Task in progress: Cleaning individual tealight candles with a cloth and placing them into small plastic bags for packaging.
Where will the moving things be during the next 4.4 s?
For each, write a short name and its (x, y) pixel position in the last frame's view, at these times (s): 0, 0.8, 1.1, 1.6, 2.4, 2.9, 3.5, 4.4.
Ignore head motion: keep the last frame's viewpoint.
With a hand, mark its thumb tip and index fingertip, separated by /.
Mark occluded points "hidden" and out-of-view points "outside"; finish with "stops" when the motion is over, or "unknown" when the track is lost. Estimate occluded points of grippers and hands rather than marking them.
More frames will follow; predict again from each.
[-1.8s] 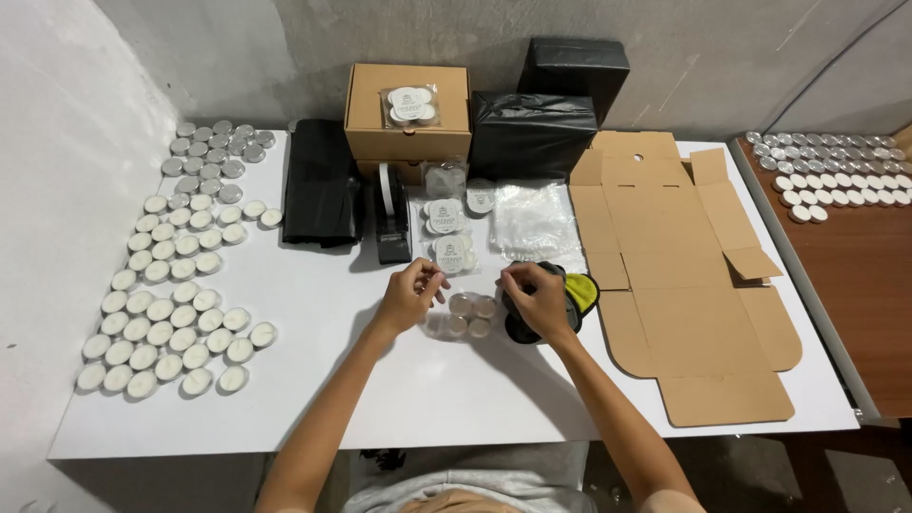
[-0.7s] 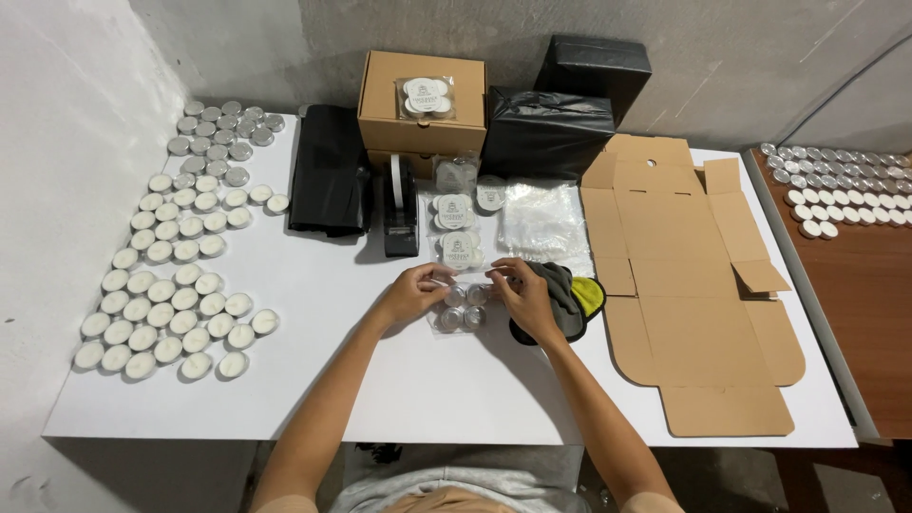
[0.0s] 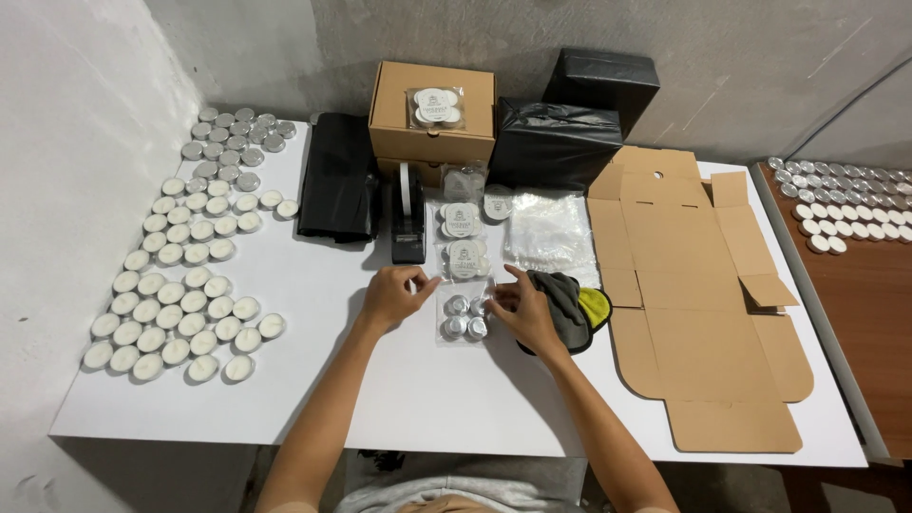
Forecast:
piece of clear tape: hidden hidden hidden (407, 238) (408, 244) (409, 249) (437, 257) (470, 290)
left hand: (438, 281)/(425, 290) (406, 252)/(389, 219) (406, 254)/(394, 219) (405, 254)/(404, 226) (401, 252)/(404, 242) (399, 252)/(404, 244) (406, 253)/(407, 240) (447, 293)/(446, 292)
right hand: (489, 304)/(506, 268) (406, 218)/(416, 227) (401, 223)/(409, 236) (407, 239)/(415, 253) (405, 246)/(413, 255) (404, 250)/(413, 255) (437, 254)/(436, 257) (498, 294)/(524, 252)

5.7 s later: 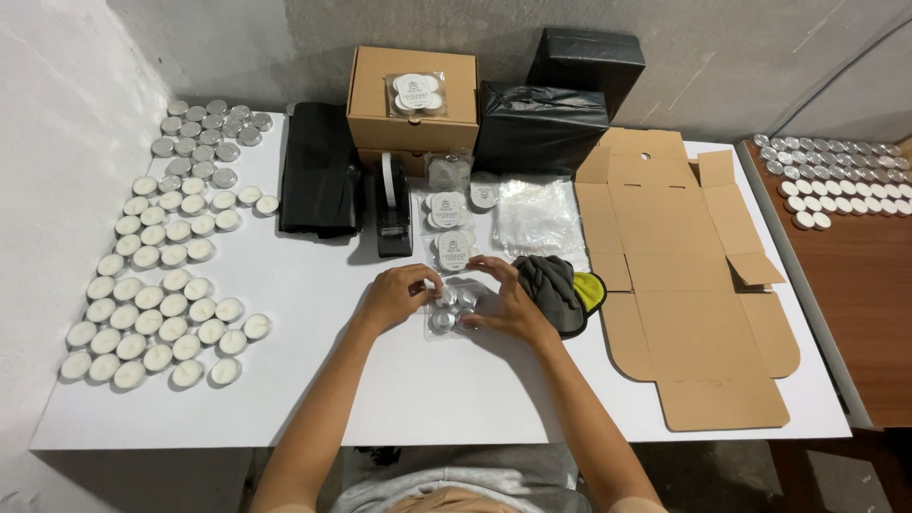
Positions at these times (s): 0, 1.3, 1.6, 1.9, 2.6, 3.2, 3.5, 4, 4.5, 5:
clear bag of four tealights: (453, 308) (460, 294) (461, 293) (464, 294) (461, 293) (465, 291) (467, 291) (467, 296) stops
left hand: (433, 291)/(438, 292) (454, 317)/(447, 294) (457, 317)/(448, 298) (457, 316)/(450, 296) (455, 314)/(466, 290) (456, 315)/(466, 295) (458, 314)/(465, 298) (458, 314)/(464, 303) (459, 318)/(469, 297) (461, 317)/(472, 296)
right hand: (460, 321)/(485, 261) (477, 289)/(471, 279) (472, 298)/(494, 249) (467, 294)/(494, 258) (463, 293)/(486, 266) (470, 293)/(494, 267) (475, 290)/(497, 267) (483, 285)/(499, 260) (478, 330)/(478, 296) (479, 321)/(475, 308)

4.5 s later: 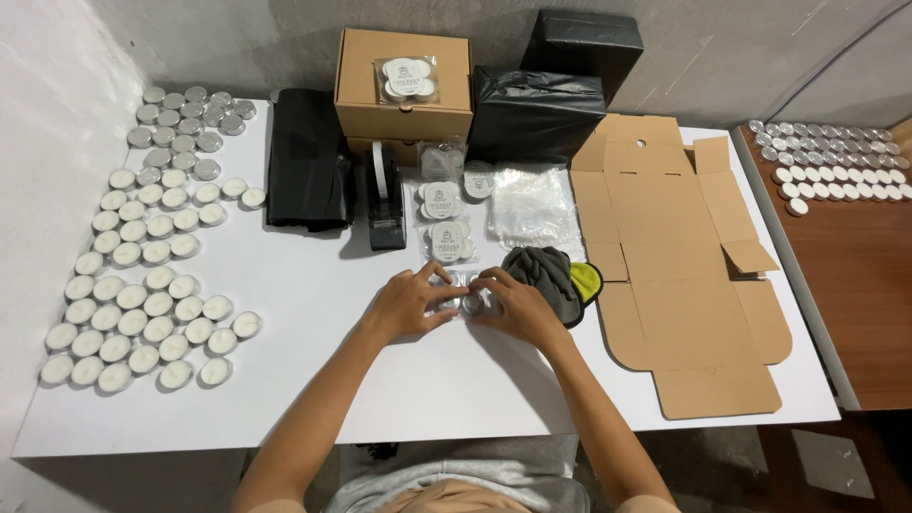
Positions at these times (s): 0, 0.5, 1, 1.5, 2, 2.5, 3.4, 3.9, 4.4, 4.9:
clear bag of four tealights: (465, 294) (465, 293) (465, 292) (464, 291) (461, 295) (457, 311) (462, 305) (458, 223) (444, 199) (445, 197)
left hand: (456, 312)/(465, 291) (458, 312)/(469, 290) (457, 314)/(467, 287) (459, 317)/(460, 283) (454, 307)/(454, 272) (446, 317)/(442, 289) (367, 249)/(379, 272) (349, 235)/(364, 255) (354, 233)/(366, 252) (363, 238)/(372, 256)
right hand: (475, 324)/(474, 289) (476, 315)/(472, 302) (475, 315)/(472, 302) (474, 314)/(471, 306) (473, 321)/(467, 302) (470, 322)/(481, 296) (481, 338)/(473, 278) (470, 248)/(466, 202) (458, 220)/(467, 187) (513, 309)/(529, 242)

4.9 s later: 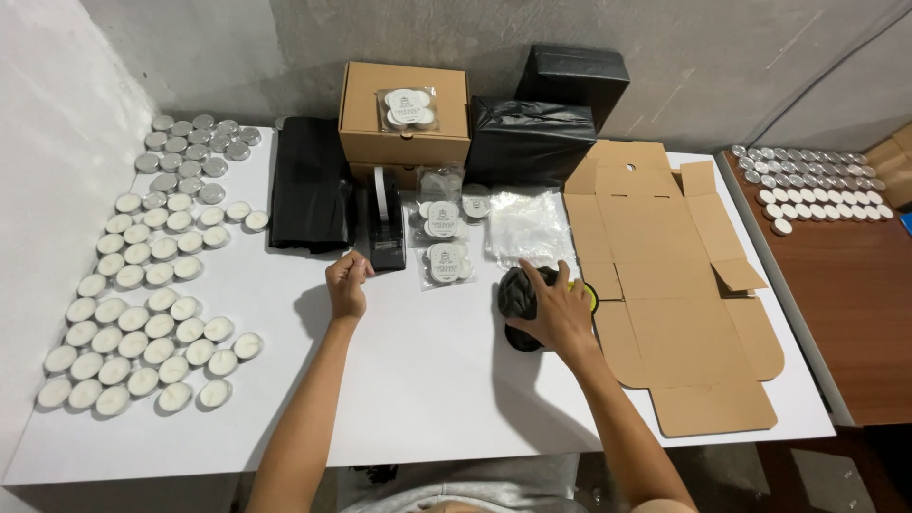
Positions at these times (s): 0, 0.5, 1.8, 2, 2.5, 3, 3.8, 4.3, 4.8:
gray and yellow cloth: (533, 302) (573, 314) (600, 332) stops
empty clear plastic bag: hidden hidden (549, 217) (555, 210) (535, 260) (485, 323) (479, 326) (475, 332) (468, 334)
left hand: (364, 258)/(372, 275) (373, 259)/(378, 279) (381, 263)/(383, 281) (382, 263)/(384, 280) (389, 269)/(391, 280) (462, 315)/(464, 299) (447, 326)/(448, 319) (433, 312)/(431, 311) (248, 341)/(240, 326)
right hand: (510, 327)/(525, 261) (571, 328)/(577, 298) (558, 228)/(559, 223) (579, 226)/(575, 226) (539, 243)/(534, 239) (500, 300)/(492, 283) (480, 310)/(480, 277) (475, 312)/(472, 291) (475, 303)/(477, 274)

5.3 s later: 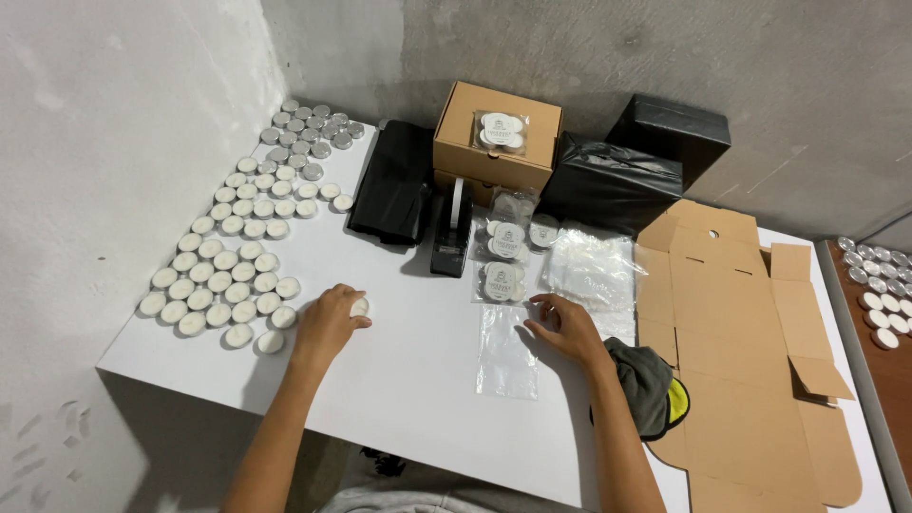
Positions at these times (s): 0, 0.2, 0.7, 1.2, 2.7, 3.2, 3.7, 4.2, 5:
gray and yellow cloth: (646, 389) (646, 389) (627, 390) (579, 356) (558, 346) stops
white tealight candle: (358, 306) (379, 310) (505, 311) (579, 322) (568, 317) (568, 316) (569, 306) (568, 317) (566, 321)
left hand: (368, 322)/(361, 297) (390, 325)/(382, 300) (505, 330)/(508, 304) (579, 338)/(583, 311) (566, 327)/(567, 306) (566, 325)/(568, 306) (557, 319)/(558, 298) (568, 328)/(571, 308) (564, 330)/(563, 311)
right hand: (528, 323)/(532, 302) (529, 321)/(534, 304) (629, 350)/(629, 330) (589, 327)/(597, 311) (580, 311)/(572, 307) (577, 314)/(572, 309) (556, 325)/(555, 321) (575, 323)/(575, 310) (582, 321)/(572, 312)

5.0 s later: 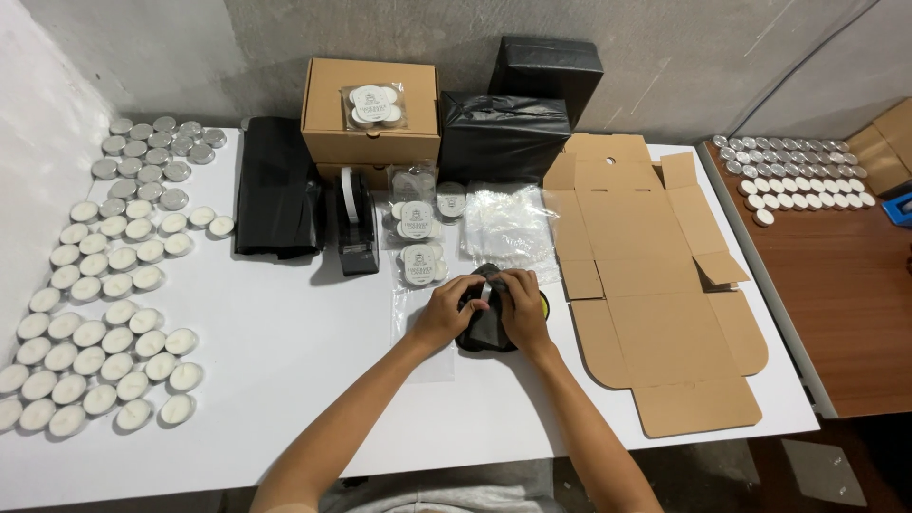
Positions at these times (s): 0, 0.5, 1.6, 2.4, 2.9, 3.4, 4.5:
right hand: (504, 284)/(492, 279) (506, 284)/(491, 281) (501, 285)/(503, 279) (500, 286)/(491, 267) (503, 280)/(493, 272) (495, 282)/(490, 281) (486, 293)/(480, 289)

